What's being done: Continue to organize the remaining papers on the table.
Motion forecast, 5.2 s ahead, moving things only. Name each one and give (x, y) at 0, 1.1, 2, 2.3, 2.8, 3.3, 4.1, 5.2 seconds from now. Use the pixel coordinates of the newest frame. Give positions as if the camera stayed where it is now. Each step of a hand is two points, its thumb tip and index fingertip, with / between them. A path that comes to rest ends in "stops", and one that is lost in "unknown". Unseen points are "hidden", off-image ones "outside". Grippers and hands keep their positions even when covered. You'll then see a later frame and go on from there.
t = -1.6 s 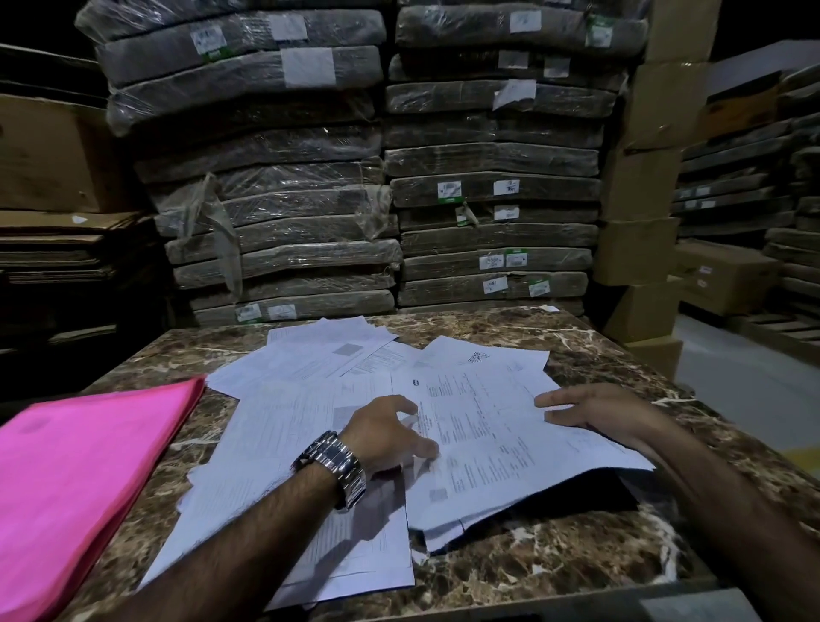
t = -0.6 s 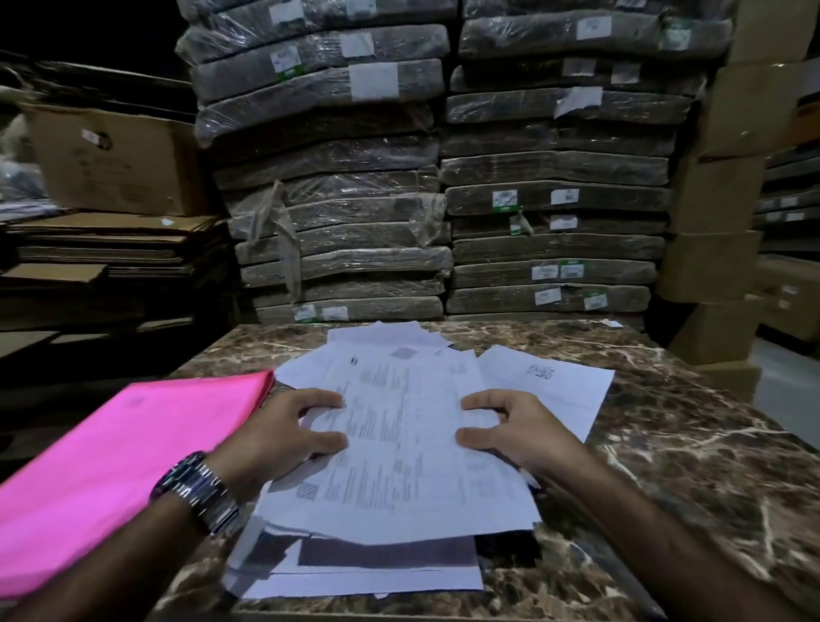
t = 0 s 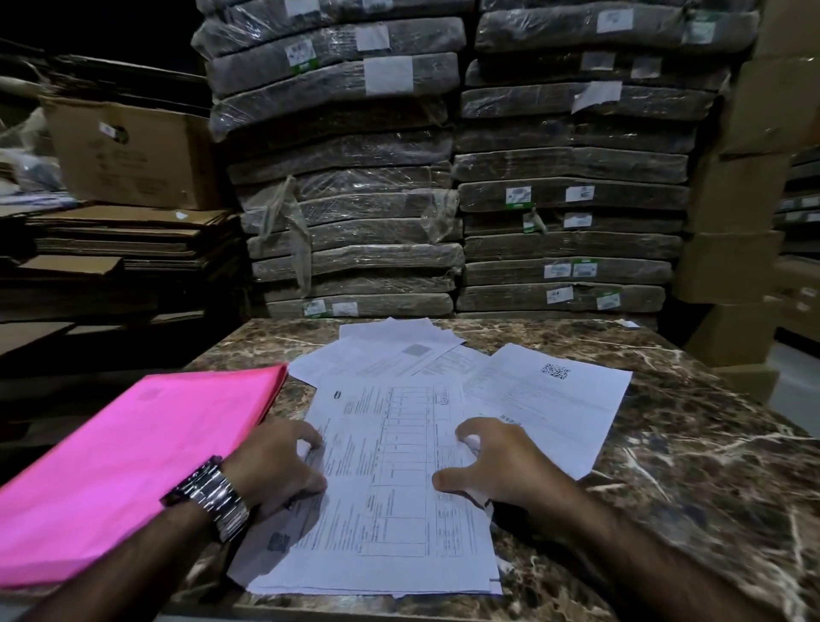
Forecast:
bunch of printed forms: (384, 481) (407, 469) (407, 469) (407, 469) hidden hidden hidden hidden
papers with large QR code and barcode: (545, 404) (552, 387) (568, 352) (502, 371) (386, 464) (383, 467) (381, 471) (395, 463)
left hand: (330, 479)/(324, 437) (536, 462)/(518, 431) (486, 356)/(492, 349) (443, 375)/(440, 352) (335, 483)/(330, 428) (346, 480)/(322, 438) (338, 480)/(320, 441) (339, 482)/(318, 442)
right hand: (431, 472)/(455, 426) (557, 414)/(556, 408) (601, 382)/(593, 361) (538, 396)/(536, 371) (438, 498)/(441, 451) (437, 469)/(463, 436) (529, 420)/(525, 422) (494, 423)/(492, 410)

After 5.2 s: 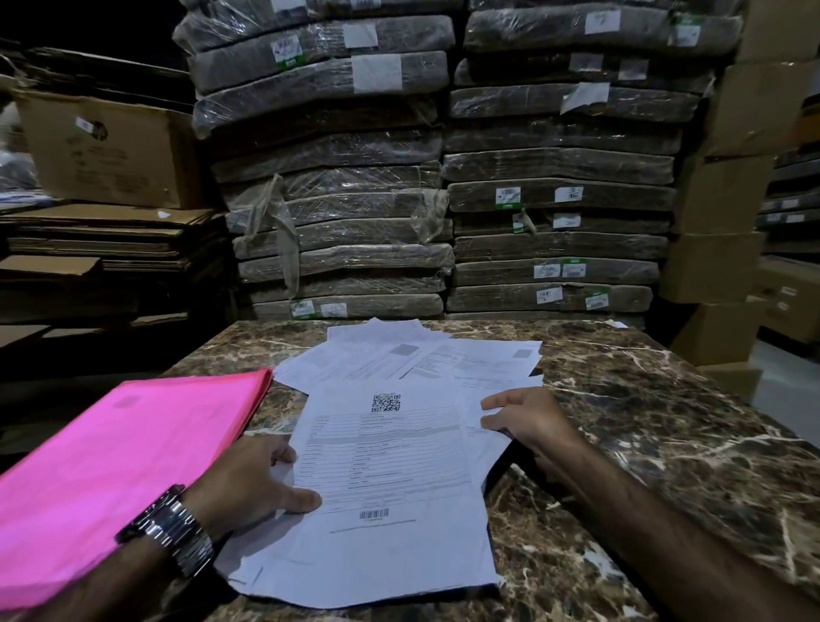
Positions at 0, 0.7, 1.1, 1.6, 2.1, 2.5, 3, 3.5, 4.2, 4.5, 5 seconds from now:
papers with large QR code and barcode: (382, 477) (385, 481) (375, 482) (375, 480) (379, 487) (464, 448) (709, 469) (720, 487) (729, 474) stops
invoice papers with purple stamps: (474, 365) (474, 365) (474, 365) (474, 365) (474, 365) (474, 365) (474, 365) (474, 365) (496, 394) (502, 395) (482, 397)
left hand: (325, 493)/(303, 450) (328, 484)/(319, 467) (326, 492)/(314, 473) (327, 488)/(316, 466) (328, 484)/(303, 477) (401, 426)/(362, 367) (619, 466)/(579, 409) (610, 468)/(562, 425) (481, 438)/(454, 434) (472, 439)/(437, 434) (445, 412)/(438, 414)
right hand: (484, 428)/(483, 414) (474, 424)/(477, 443) (446, 425)/(468, 435) (450, 448)/(463, 425) (442, 466)/(439, 442) (522, 427)/(508, 398) (709, 444)/(689, 403) (725, 467)/(731, 428) (506, 421)/(513, 427) (511, 422)/(521, 415) (470, 430)/(480, 432)

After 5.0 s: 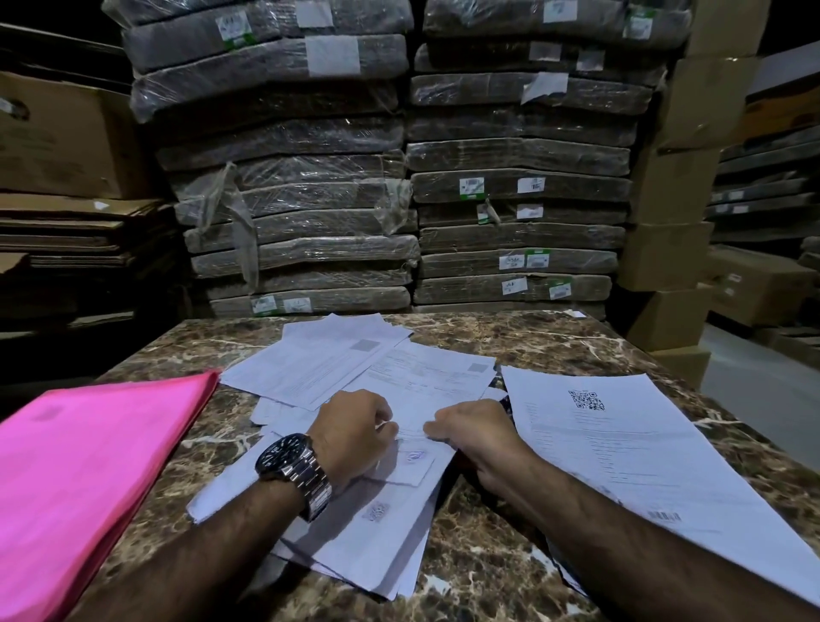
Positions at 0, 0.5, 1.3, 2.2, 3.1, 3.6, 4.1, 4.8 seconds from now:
invoice papers with purple stamps: (410, 404) (403, 453) (415, 476) (452, 480) (450, 466) (396, 437) (387, 444) (379, 475)
left hand: (398, 411)/(392, 413) (326, 406)/(304, 391) (359, 435)/(346, 400) (381, 427)/(384, 434) (370, 386)/(359, 353) (352, 401)/(356, 366) (344, 395)/(351, 367) (347, 410)/(322, 366)
right hand: (423, 429)/(435, 430) (474, 432)/(461, 406) (469, 440)/(456, 415) (496, 424)/(483, 407) (498, 403)/(483, 369) (451, 395)/(443, 367) (449, 399)/(439, 373) (441, 395)/(453, 388)

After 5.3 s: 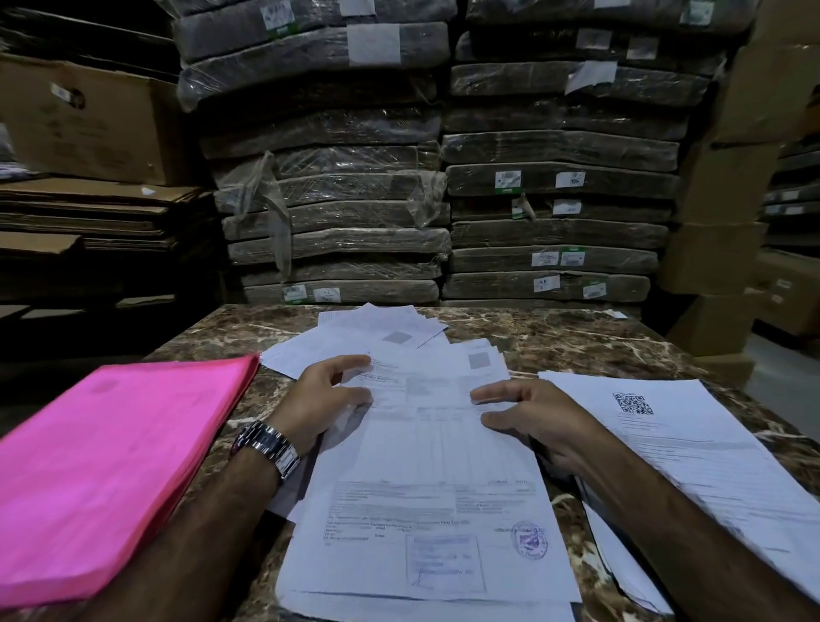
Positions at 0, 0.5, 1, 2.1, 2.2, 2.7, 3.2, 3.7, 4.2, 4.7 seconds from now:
invoice papers with purple stamps: (433, 472) (429, 433) (372, 349) (356, 360) (355, 358) (344, 304) (389, 422) (400, 452) (400, 448) (431, 437)
loose white sheets with small QR code: (352, 335) (352, 335) (352, 335) (291, 344) (288, 342) hidden hidden hidden hidden hidden
left hand: (373, 395)/(375, 364) (376, 411)/(376, 388) (325, 328)/(331, 300) (333, 332)/(309, 327) (330, 327)/(309, 324) (300, 303)/(307, 295) (348, 381)/(334, 383) (356, 417)/(331, 401) (357, 421)/(328, 405) (364, 403)/(330, 393)
right hand: (485, 422)/(471, 403) (487, 418)/(478, 404) (413, 352)/(408, 340) (385, 362)/(396, 347) (385, 359)/(396, 345) (376, 319)/(386, 311) (440, 420)/(449, 414) (450, 444)/(454, 429) (462, 425)/(485, 390) (476, 421)/(468, 397)

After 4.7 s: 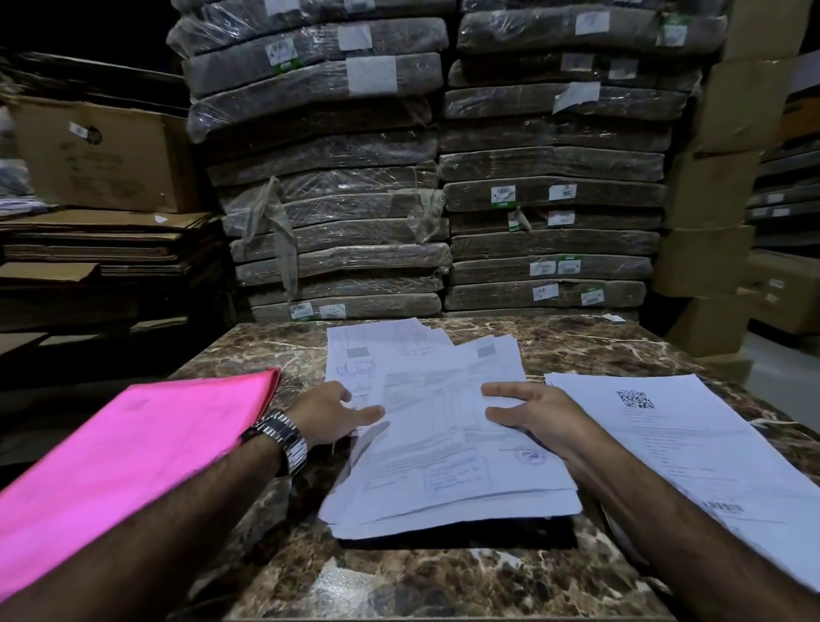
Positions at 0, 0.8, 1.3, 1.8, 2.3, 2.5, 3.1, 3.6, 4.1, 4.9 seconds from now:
invoice papers with purple stamps: (448, 436) (517, 393) (624, 408) (690, 479) (701, 470) (695, 468) (693, 471) (683, 448) (614, 405) (522, 343)
left hand: (384, 407)/(350, 401) (481, 372)/(439, 409) (559, 389)/(534, 361) (633, 461)/(598, 445) (636, 466)/(605, 453) (635, 467)/(581, 445) (638, 469)/(582, 443) (629, 444)/(576, 401) (551, 386)/(559, 366) (460, 332)/(471, 309)
right hand: (490, 418)/(481, 397) (551, 363)/(537, 339) (653, 386)/(634, 359) (740, 462)/(773, 467) (733, 444)/(755, 457) (726, 430)/(730, 442) (737, 441)/(711, 413) (718, 440)/(707, 413) (662, 388)/(650, 355) (577, 323)/(586, 301)

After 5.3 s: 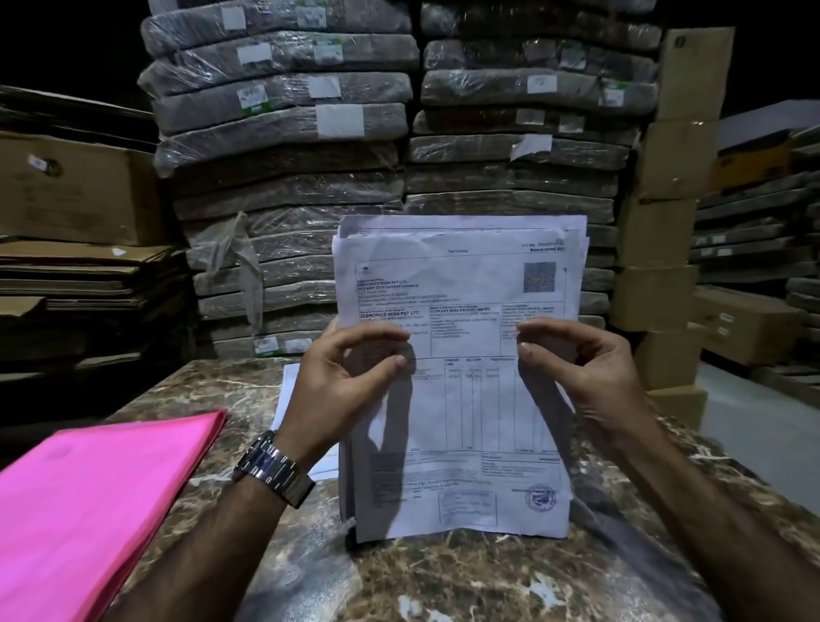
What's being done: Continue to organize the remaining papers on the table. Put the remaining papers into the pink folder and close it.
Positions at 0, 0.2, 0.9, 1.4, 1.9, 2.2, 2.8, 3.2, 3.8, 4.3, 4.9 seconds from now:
invoice papers with purple stamps: (459, 378) (459, 381) (453, 383) (452, 387) (443, 391) (396, 399) (300, 448) (321, 460) (318, 470) stops
left hand: (403, 359)/(406, 335) (402, 352)/(411, 334) (407, 405)/(410, 385) (400, 423)/(413, 405) (397, 414)/(402, 391) (352, 420)/(357, 395) (241, 452)/(242, 420) (195, 495)/(164, 465) (198, 455)/(211, 410) (210, 437)/(229, 412) (215, 424)/(207, 422)
right hand: (516, 349)/(518, 327) (514, 343)/(516, 320) (502, 404)/(500, 387) (498, 412)/(495, 399) (489, 400)/(486, 375) (443, 393)/(438, 364) (342, 445)/(332, 424) (356, 459)/(347, 435) stops

